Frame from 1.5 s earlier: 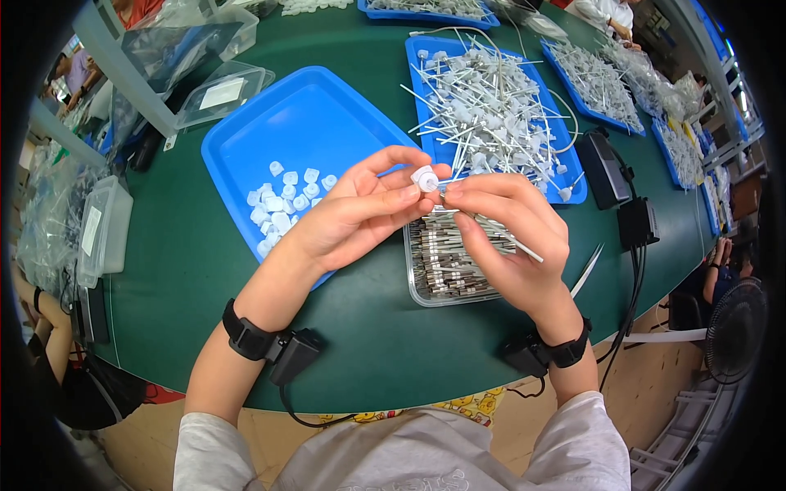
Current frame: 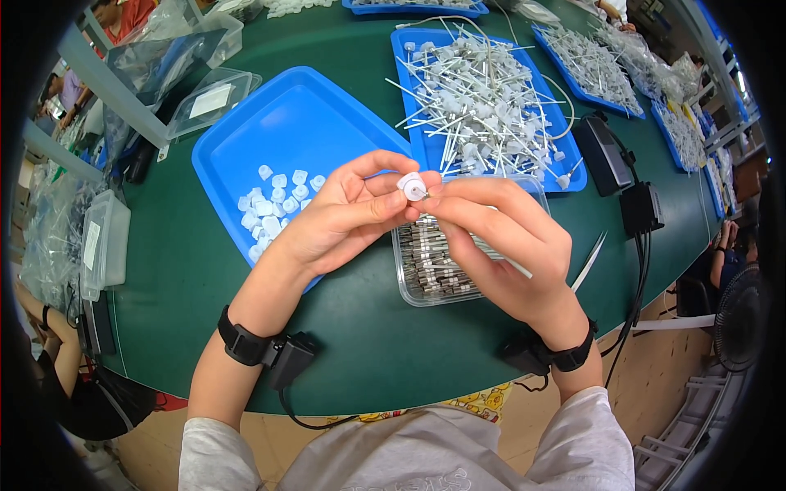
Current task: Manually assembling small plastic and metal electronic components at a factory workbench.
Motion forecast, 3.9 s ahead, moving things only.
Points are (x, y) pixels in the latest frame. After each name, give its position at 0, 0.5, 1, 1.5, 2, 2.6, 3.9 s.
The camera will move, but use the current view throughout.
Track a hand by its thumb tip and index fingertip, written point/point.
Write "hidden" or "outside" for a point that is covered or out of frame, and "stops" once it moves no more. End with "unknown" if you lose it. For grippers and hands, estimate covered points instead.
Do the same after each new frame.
small white plastic cap: (413, 187) (411, 187) (416, 189) (418, 194) (422, 197) (422, 199) (430, 202)
thin white rod with metal tip: (481, 238) (483, 236) (489, 230) (491, 229) (490, 228) (488, 218) (471, 184)
left hand: (398, 195)/(411, 166) (401, 200)/(408, 166) (405, 197)/(408, 179) (405, 202)/(410, 185) (412, 205)/(417, 188) (417, 206)/(422, 191) (415, 203)/(419, 201)
right hand: (455, 226)/(443, 199) (455, 219)/(448, 197) (457, 218)/(446, 197) (458, 220)/(447, 197) (453, 217)/(443, 199) (449, 214)/(440, 194) (462, 192)/(436, 190)

